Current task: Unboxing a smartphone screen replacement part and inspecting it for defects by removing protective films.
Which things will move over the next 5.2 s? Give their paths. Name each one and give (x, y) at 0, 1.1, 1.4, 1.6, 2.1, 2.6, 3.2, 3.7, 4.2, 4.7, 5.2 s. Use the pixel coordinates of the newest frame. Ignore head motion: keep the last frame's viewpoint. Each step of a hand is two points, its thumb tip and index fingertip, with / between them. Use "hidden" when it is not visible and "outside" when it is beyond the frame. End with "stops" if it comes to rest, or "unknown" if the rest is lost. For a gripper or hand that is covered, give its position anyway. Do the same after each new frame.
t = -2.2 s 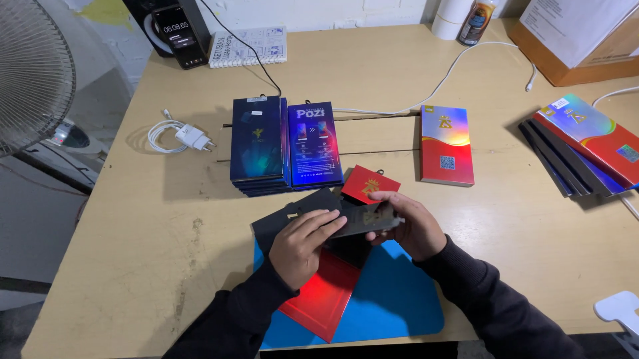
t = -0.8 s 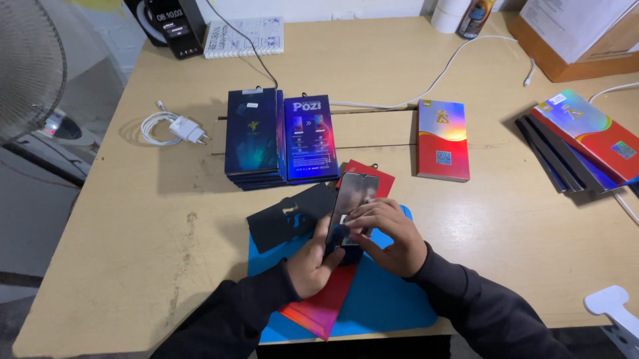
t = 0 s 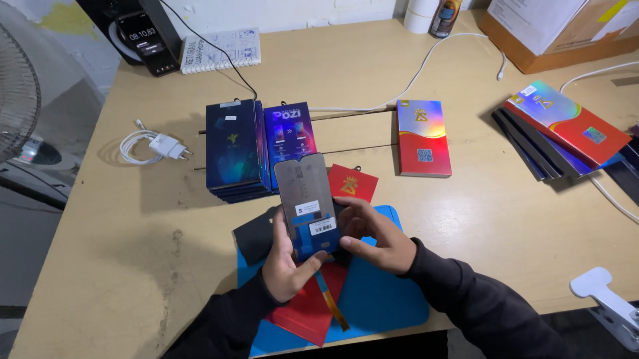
phone screen with gold ZS film: (309, 207) (330, 186) (331, 187) (326, 188) (325, 191) (361, 162) (358, 164) (335, 177) (320, 193) (322, 215) (323, 212)
left hand: (323, 252)/(294, 198) (330, 234)/(339, 260) (320, 244)/(322, 269) (328, 238)/(326, 266) (337, 248)/(335, 240) (329, 247)/(334, 239) (340, 274)/(346, 260) (328, 255)/(333, 247) (330, 253)/(332, 247) (325, 259)/(331, 253) (278, 228)/(284, 219)
right hand: (343, 240)/(334, 200) (346, 218)/(338, 203) (348, 217)/(340, 202) (344, 221)/(336, 204) (336, 230)/(332, 208) (365, 200)/(363, 178) (371, 190)/(366, 175) (348, 211)/(345, 188) (341, 223)/(332, 204) (340, 240)/(326, 220) (333, 242)/(326, 211)

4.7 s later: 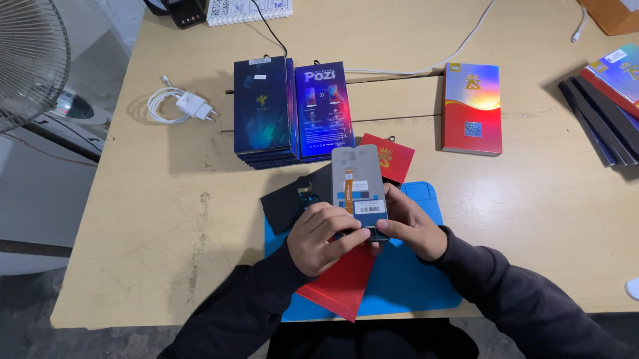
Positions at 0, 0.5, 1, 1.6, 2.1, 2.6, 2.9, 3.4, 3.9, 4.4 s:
phone screen with gold ZS film: (359, 191) (361, 189) (374, 178) (386, 196) (383, 202) (390, 187) (407, 162) (402, 149) (383, 167) (380, 176)
red 100% Original box: (357, 249) (357, 249) (357, 249) (357, 249) (357, 249) (348, 244) (357, 227) stops
black ZS cover card: (298, 197) (298, 197) (298, 197) (309, 195) (291, 190) stops
left hand: (361, 239)/(367, 234) (314, 204)/(321, 194) (334, 203)/(332, 192) (336, 206)/(318, 172) (323, 199)/(323, 169) (358, 256)/(338, 229) (354, 262)/(358, 216) (355, 262)/(357, 222) (356, 266)/(339, 215) (355, 265)/(354, 210)
right hand: (377, 220)/(362, 197) (368, 220)/(363, 187) (395, 187)/(378, 175) (395, 177)/(398, 185) (395, 183)/(398, 191) (408, 171)/(405, 177) (431, 152)/(423, 150) (423, 144)/(421, 133) (402, 159)/(412, 121) (394, 171)/(399, 129)

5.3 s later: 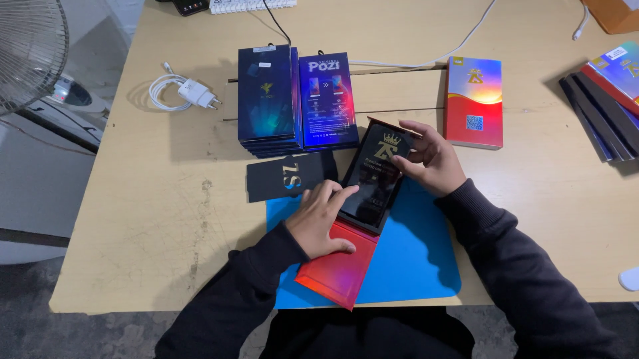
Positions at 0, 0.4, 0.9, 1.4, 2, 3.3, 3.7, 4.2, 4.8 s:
red 100% Original box: (363, 211) (365, 209) (364, 208) (364, 208) (364, 208) (364, 208) (364, 208) (363, 206) (373, 182)
black ZS cover card: (292, 177) (292, 177) (292, 177) (294, 173) (294, 177) (371, 177) (372, 180) (371, 179) hidden
left hand: (354, 250)/(357, 188) (352, 251)/(357, 192) (354, 248)/(354, 194) (307, 194)/(294, 168) (302, 198)/(298, 172) (354, 208)/(358, 183) (354, 215)/(352, 200) (299, 216)/(327, 201) (346, 209)/(348, 179)
right hand: (395, 158)/(400, 119) (393, 164)/(409, 111) (388, 174)/(389, 142) (386, 179)/(387, 154) (392, 173)/(391, 139) (398, 164)/(399, 126) (393, 169)/(395, 131) (413, 147)/(420, 140) (416, 139)/(417, 126)

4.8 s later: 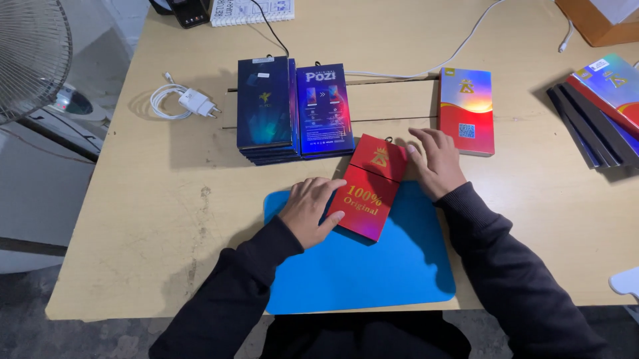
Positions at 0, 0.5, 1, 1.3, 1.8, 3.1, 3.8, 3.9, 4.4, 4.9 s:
red 100% Original box: (368, 187) (372, 182) (338, 198) (299, 163) (254, 146) (249, 152) (249, 152) (250, 152) (252, 147) (263, 145)
holographic red ZS box sleeve: (466, 111) (466, 111) (466, 111) (471, 107) (414, 115) (371, 169) (364, 174) (365, 173) (364, 173) (351, 172)
left hand: (342, 214)/(344, 185) (346, 204)/(338, 172) (319, 178)/(319, 156) (268, 160)/(255, 136) (234, 159)/(209, 154) (228, 153)/(199, 153) (235, 151)/(210, 152) (237, 151)/(214, 150) (242, 148)/(223, 147) (275, 153)/(257, 148)
right hand: (409, 146)/(411, 133) (386, 176)/(406, 132) (402, 156)/(416, 118) (448, 139)/(483, 111) (416, 159)/(442, 103) (396, 209)/(388, 153) (386, 213)/(382, 158) (386, 212)/(382, 157) (386, 214)/(385, 158) (373, 217)/(374, 159)

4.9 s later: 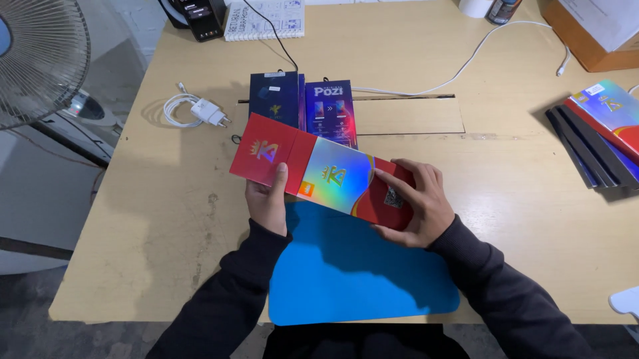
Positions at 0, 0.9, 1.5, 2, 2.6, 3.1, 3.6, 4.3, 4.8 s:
red 100% Original box: (274, 155) (295, 167) (301, 173) (293, 176) hidden hidden hidden hidden hidden
holographic red ZS box sleeve: (357, 183) (369, 181) (362, 181) (345, 184) (352, 184) (406, 151) (633, 94) outside outside
left hand: (285, 163)/(266, 158) (303, 183)/(283, 171) (307, 189)/(300, 180) (298, 185)/(293, 183) (305, 190)/(298, 180) (325, 199)/(316, 180) (340, 204)/(340, 200) (358, 222)/(356, 226) (356, 225)/(348, 216)
right hand: (377, 228)/(379, 172) (377, 230)/(378, 178) (373, 231)/(375, 180) (363, 234)/(367, 186) (359, 232)/(364, 182) (379, 206)/(384, 162) (585, 131)/(628, 107) (355, 186)/(354, 150) (361, 161)/(360, 141)

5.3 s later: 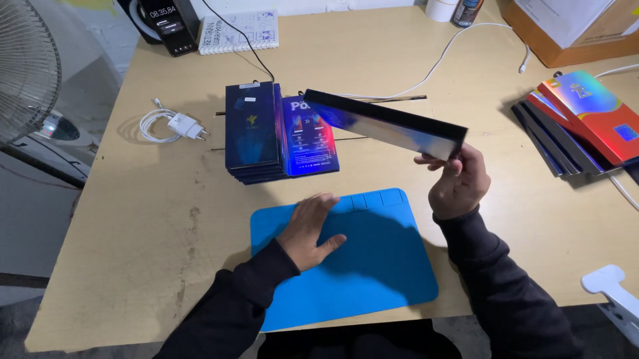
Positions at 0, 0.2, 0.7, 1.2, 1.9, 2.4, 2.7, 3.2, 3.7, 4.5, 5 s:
blue-purple Pozi screen box: (384, 125) (344, 165) (295, 181) (336, 227) (343, 237) stops
black foam insert: hidden hidden hidden hidden hidden hidden hidden (342, 238) (341, 241) (367, 198) (383, 202)
left hand: (346, 234)/(341, 200) (294, 202)/(309, 169) (225, 215)/(263, 181) (315, 193)/(308, 188) (325, 211)/(320, 214) (318, 204)/(312, 193) (296, 198)/(304, 192) (312, 204)/(301, 183) (324, 219)/(314, 181) (317, 208)/(310, 184) (320, 214)/(317, 189)
right hand: (457, 165)/(445, 146) (421, 192)/(397, 186) (358, 209)/(344, 219) (365, 257)/(351, 201) (369, 305)/(325, 245) (358, 298)/(329, 255) (355, 278)/(330, 240) (362, 194)/(397, 157) (333, 215)/(333, 184) (380, 175)/(378, 154) (354, 212)/(344, 190)

